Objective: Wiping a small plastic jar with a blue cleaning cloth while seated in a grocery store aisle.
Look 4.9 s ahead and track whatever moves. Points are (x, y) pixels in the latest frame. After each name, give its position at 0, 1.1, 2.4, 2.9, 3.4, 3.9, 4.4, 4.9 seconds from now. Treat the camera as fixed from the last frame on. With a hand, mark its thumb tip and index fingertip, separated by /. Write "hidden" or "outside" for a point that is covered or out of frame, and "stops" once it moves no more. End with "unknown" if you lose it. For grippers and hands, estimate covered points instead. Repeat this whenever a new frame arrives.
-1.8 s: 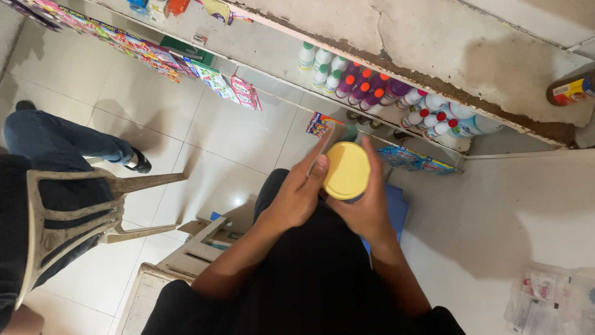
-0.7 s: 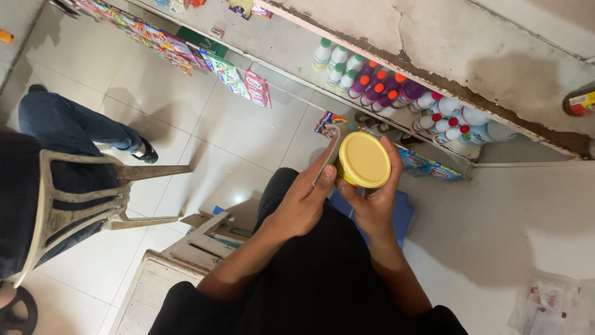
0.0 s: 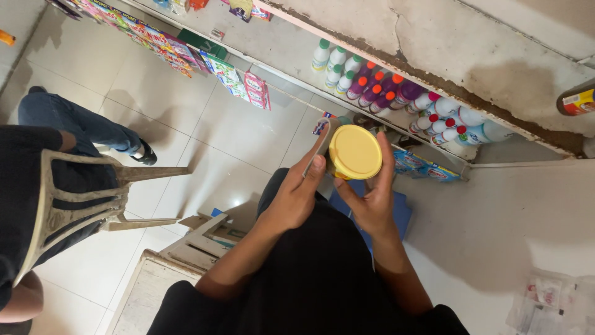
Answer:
small yellow plastic jar: (354, 154) (359, 147) (347, 160) (369, 151) (351, 156) (371, 148) stops
right hand: (335, 181)/(382, 135) (334, 178)/(390, 131) (325, 190)/(366, 140) (338, 174)/(387, 134) (328, 185)/(372, 134) (344, 174)/(391, 133) stops

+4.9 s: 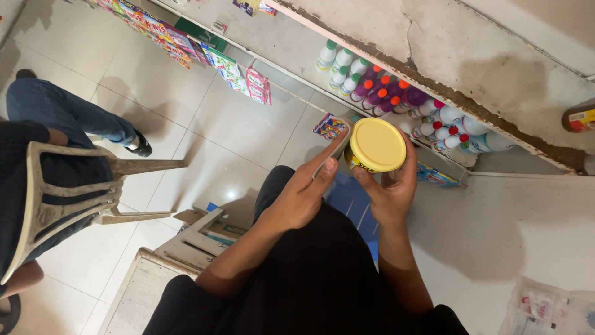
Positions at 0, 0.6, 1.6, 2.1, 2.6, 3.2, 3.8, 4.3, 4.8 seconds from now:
small yellow plastic jar: (376, 146) (375, 145) (348, 149) (349, 153) (351, 154) (354, 155) stops
blue cleaning cloth: (337, 145) (335, 145) (314, 138) (315, 139) (318, 139) stops
left hand: (330, 159)/(345, 128) (329, 160)/(344, 130) (311, 150)/(323, 117) (314, 151)/(325, 120) (317, 153)/(327, 122) stops
right hand: (348, 170)/(398, 132) (347, 170)/(396, 132) (336, 179)/(375, 138) (333, 182)/(373, 134) (333, 182)/(373, 134) (335, 184)/(376, 137) stops

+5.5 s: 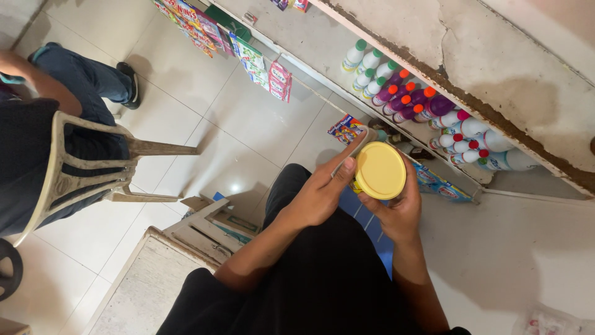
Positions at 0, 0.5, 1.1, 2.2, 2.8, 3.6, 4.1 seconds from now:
blue cleaning cloth: (353, 151) (358, 152) (348, 147) (346, 145) (365, 159) (370, 160) (366, 154)
left hand: (351, 161)/(366, 134) (356, 164)/(369, 133) (348, 160)/(358, 128) (348, 158)/(355, 121) (367, 174)/(378, 139) (372, 176)/(381, 138) (365, 168)/(376, 137)
right hand: (355, 196)/(393, 152) (350, 199)/(397, 156) (346, 194)/(390, 147) (347, 199)/(379, 157) (351, 193)/(405, 159) (349, 187)/(413, 161) (347, 195)/(387, 162)

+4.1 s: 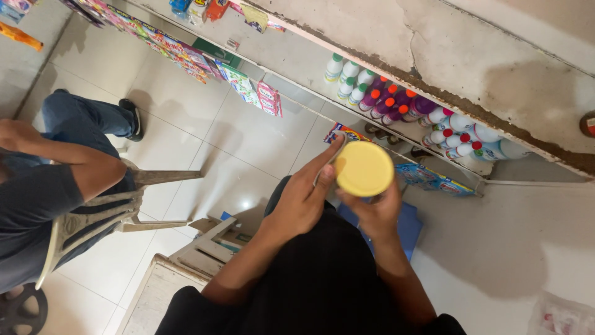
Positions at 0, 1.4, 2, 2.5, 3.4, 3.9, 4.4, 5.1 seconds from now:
small yellow plastic jar: (363, 168) (363, 171) (368, 173) (368, 175) (370, 174) (376, 171) (381, 169) (368, 168)
blue cleaning cloth: (333, 155) (342, 153) (357, 152) (359, 152) (362, 150) (364, 151) (370, 150) (357, 153)
left hand: (332, 169)/(342, 138) (345, 163)/(356, 144) (354, 181)/(368, 157) (352, 182)/(363, 157) (354, 182)/(367, 156) (358, 185)/(371, 158) (357, 182)/(371, 156) (343, 164)/(360, 153)
right hand: (332, 198)/(368, 162) (337, 194)/(364, 162) (342, 190)/(371, 160) (342, 191)/(380, 157) (344, 189)/(382, 154) (349, 187)/(388, 153) (351, 185)/(394, 151) (345, 188)/(382, 153)

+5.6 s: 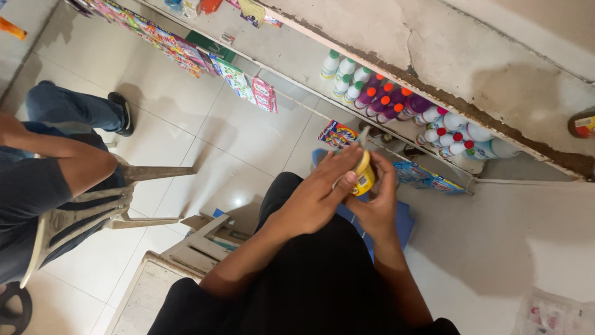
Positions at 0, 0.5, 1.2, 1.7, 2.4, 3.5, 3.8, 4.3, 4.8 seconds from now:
small yellow plastic jar: (361, 174) (367, 173) (355, 172) (358, 173) (359, 172) (359, 170) (372, 173) stops
blue cleaning cloth: (358, 149) (354, 167) (334, 154) (341, 154) (325, 154) (340, 151) (357, 156) stops
left hand: (355, 176)/(365, 149) (361, 197)/(355, 149) (335, 162)/(342, 143) (337, 164)/(347, 149) (326, 160)/(338, 148) (343, 170)/(347, 152) (360, 183)/(366, 160) (360, 184)/(369, 162) (356, 181)/(367, 163)
right hand: (332, 192)/(371, 155) (342, 190)/(370, 153) (332, 198)/(362, 152) (335, 195)/(363, 151) (343, 199)/(372, 147) (334, 193)/(367, 146) (347, 188)/(377, 146) stops

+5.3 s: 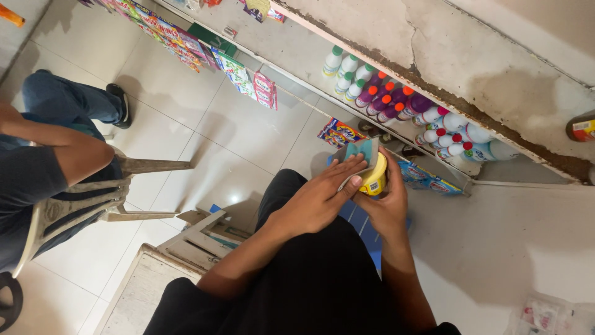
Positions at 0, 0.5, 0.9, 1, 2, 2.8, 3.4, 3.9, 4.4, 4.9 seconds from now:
small yellow plastic jar: (373, 175) (373, 176) (370, 176) (370, 178) (364, 177) (368, 180) (360, 175) (358, 175) (358, 175) (365, 174)
blue cleaning cloth: (361, 156) (359, 157) (356, 157) (358, 159) (353, 154) (359, 159) (348, 155) stops
left hand: (357, 181)/(368, 163) (356, 180)/(366, 163) (354, 181)/(364, 165) (355, 182)/(367, 172) (350, 179)/(358, 158) (352, 188)/(366, 170) (340, 169)/(354, 164) (335, 167)/(346, 160) (339, 168)/(350, 160) (353, 182)/(357, 164)
right hand: (347, 190)/(381, 150) (346, 192)/(380, 151) (342, 195)/(376, 152) (343, 195)/(376, 152) (338, 199)/(370, 153) (342, 195)/(371, 154) (337, 195)/(370, 152) stops

